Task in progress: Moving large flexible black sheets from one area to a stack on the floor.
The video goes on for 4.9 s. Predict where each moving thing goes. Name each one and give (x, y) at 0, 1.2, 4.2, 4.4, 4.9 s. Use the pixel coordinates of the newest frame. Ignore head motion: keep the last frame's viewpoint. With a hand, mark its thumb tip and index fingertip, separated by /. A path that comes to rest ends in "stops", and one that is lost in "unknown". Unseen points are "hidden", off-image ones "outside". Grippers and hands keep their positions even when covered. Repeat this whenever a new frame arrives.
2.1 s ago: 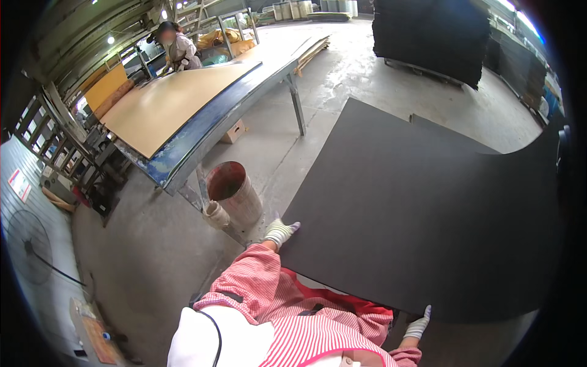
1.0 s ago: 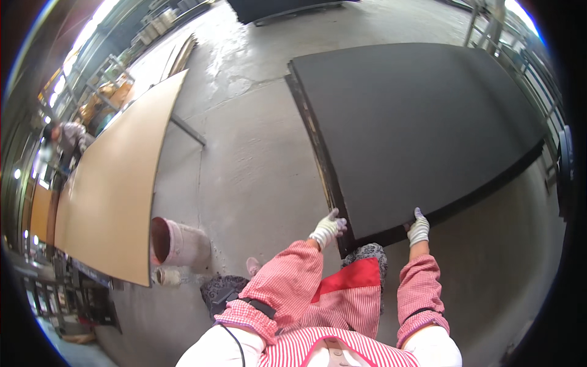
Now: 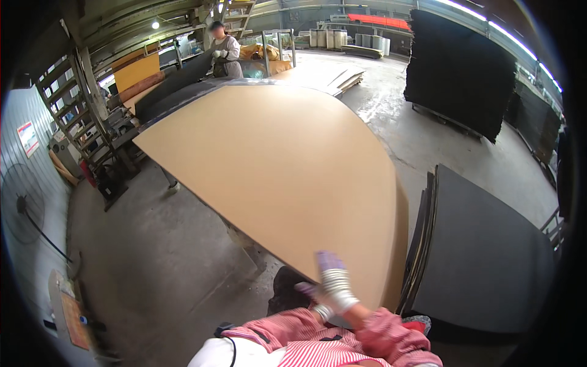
large flexible black and tan sheet: (289, 170) (500, 238) (489, 248) (489, 248) hidden
large flexible black and tan sheet: hidden (233, 102) (266, 164) (329, 170) (486, 245)
left hand: (344, 289)/(342, 287) (505, 322)/(519, 303) (296, 253)/(302, 252) (262, 147)/(281, 137) (504, 233)/(507, 212)
right hand: (309, 284)/(323, 255) (474, 352)/(468, 355) (376, 268)/(376, 252) (490, 266)/(493, 255) (468, 336)/(460, 342)

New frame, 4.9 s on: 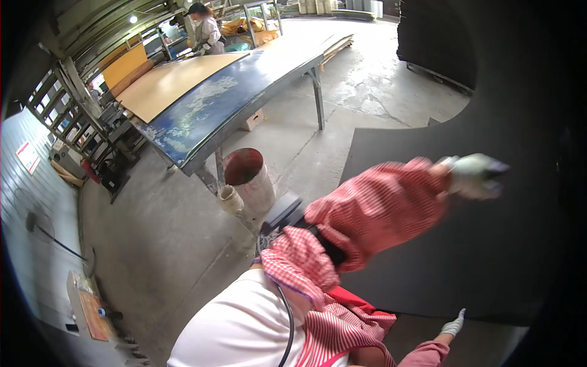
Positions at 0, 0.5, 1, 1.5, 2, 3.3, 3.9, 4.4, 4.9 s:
large flexible black and tan sheet: (477, 206) (489, 218) (496, 231) (488, 222) (482, 201) (482, 201) (482, 201) (482, 201) hidden
large flexible black and tan sheet: (170, 83) (170, 83) (170, 83) (170, 83) (170, 83) (272, 119) (498, 200) (470, 227) (487, 229)
left hand: (493, 193)/(497, 169) (311, 225)/(306, 221) (372, 223)/(370, 220) (406, 248)/(400, 239) (213, 188)/(226, 186) (266, 192)/(277, 196) (527, 145)/(526, 154) (320, 213)/(305, 197) (363, 233)/(360, 227)
right hand: (466, 309)/(458, 315) (434, 304)/(429, 300) (479, 292)/(472, 290) (450, 285)/(443, 287) (443, 276)/(440, 287) (378, 234)/(378, 211) (465, 303)/(461, 305) (422, 311)/(416, 306) (462, 305)/(456, 303)

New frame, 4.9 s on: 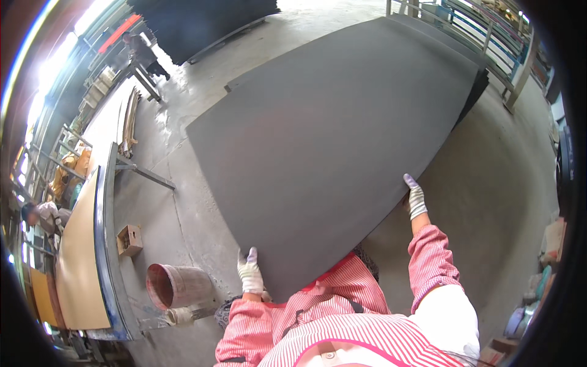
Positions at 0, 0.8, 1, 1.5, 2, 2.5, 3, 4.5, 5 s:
large flexible black and tan sheet: (326, 138) (351, 92) (362, 96) (362, 96) (362, 96) (362, 96) hidden hidden hidden
large flexible black and tan sheet: (78, 261) (78, 261) (78, 261) (111, 250) (138, 274) (151, 237) (408, 110) (359, 113) (320, 138)
left hand: (254, 249)/(250, 244) (288, 229)/(277, 223) (189, 295)/(194, 288) (151, 301)/(157, 291) (243, 289)/(251, 287) (75, 271)/(77, 242) (348, 164)/(344, 124) (308, 226)/(299, 220) (169, 302)/(174, 297)
right hand: (407, 175)/(401, 178) (374, 176)/(373, 185) (372, 189)/(373, 199) (341, 196)/(342, 203) (226, 323)/(208, 313) (327, 209)/(325, 191) (411, 208)/(408, 208) (383, 172)/(382, 181) outside

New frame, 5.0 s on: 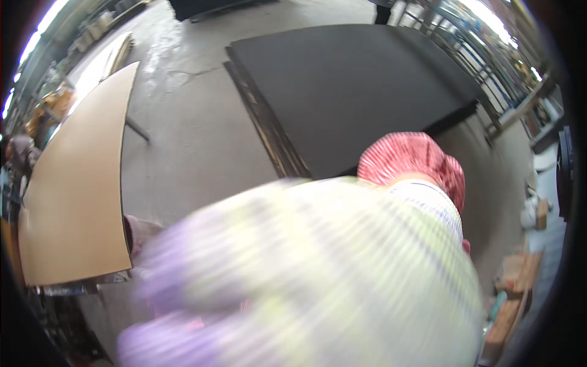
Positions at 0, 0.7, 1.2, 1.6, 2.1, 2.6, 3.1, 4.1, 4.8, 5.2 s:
large flexible black and tan sheet: (78, 193) (103, 180) (57, 223) outside (385, 98) (377, 101) (373, 77) (315, 84) stops
large flexible black and tan sheet: hidden hidden hidden hidden (45, 183) (45, 183) (45, 183) (66, 206) (91, 218) (60, 242)
left hand: (129, 252)/(135, 248) (164, 235)/(166, 231) (192, 238)/(190, 229) (85, 72)/(78, 53) (268, 165)/(256, 139) (215, 220)/(210, 215) (284, 141)/(266, 139) (106, 274)/(112, 258) (249, 232)/(249, 228) (105, 277)/(98, 257)
right hand: outside/(205, 359) outside/(130, 356) (192, 246)/(180, 234) (380, 145)/(378, 138) (383, 201)/(374, 202) (388, 189)/(379, 187) (372, 155)/(368, 157) (335, 156)/(336, 166) (199, 272)/(177, 240) (238, 142)/(235, 130)

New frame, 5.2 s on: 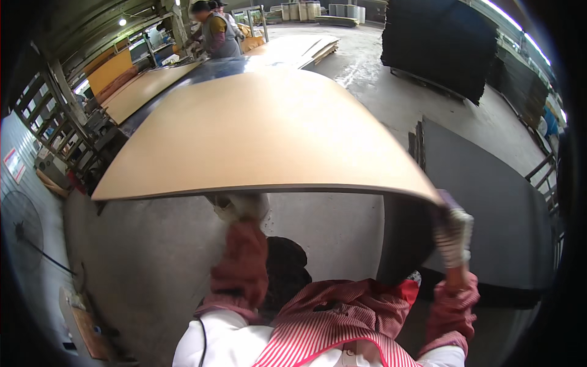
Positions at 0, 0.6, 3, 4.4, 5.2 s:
large flexible black and tan sheet: (266, 133) (505, 197) (486, 208) hidden hidden
large flexible black and tan sheet: (147, 90) (147, 90) (257, 123) (488, 223) (489, 232)
left hand: (230, 186)/(243, 170) (490, 235)/(500, 215) (220, 170)/(226, 170) (493, 210)/(503, 179) (370, 238)/(369, 235)
right hand: (438, 206)/(440, 198) (466, 311)/(458, 315) (444, 274)/(436, 277) (464, 319)/(455, 321) (475, 296)/(470, 296)

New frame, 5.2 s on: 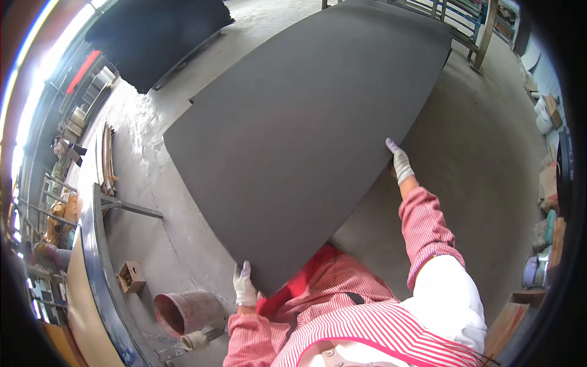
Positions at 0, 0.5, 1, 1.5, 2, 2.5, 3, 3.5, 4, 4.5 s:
large flexible black and tan sheet: (303, 133) (303, 105) (282, 107) (282, 107) (282, 107) (282, 107) hidden hidden hidden hidden
large flexible black and tan sheet: (83, 307) (83, 307) (83, 307) (107, 333) (125, 311) (118, 329) (303, 106) (313, 153) (307, 129) (320, 101)
left hand: (247, 263)/(246, 258) (296, 192)/(282, 190) (178, 352)/(182, 342) (146, 362)/(150, 351) (203, 312)/(215, 309) (179, 342)/(178, 336) (176, 91)/(209, 68) (240, 284)/(229, 287) (255, 264)/(254, 258) (301, 207)/(291, 203)
right hand: (388, 143)/(384, 146) (353, 160)/(354, 166) (338, 191)/(345, 201) (304, 194)/(307, 199) (244, 277)/(240, 272) (210, 286)/(193, 279) (395, 151)/(394, 151) (364, 220)/(359, 221) (377, 157)/(371, 163) (354, 159)/(353, 166)

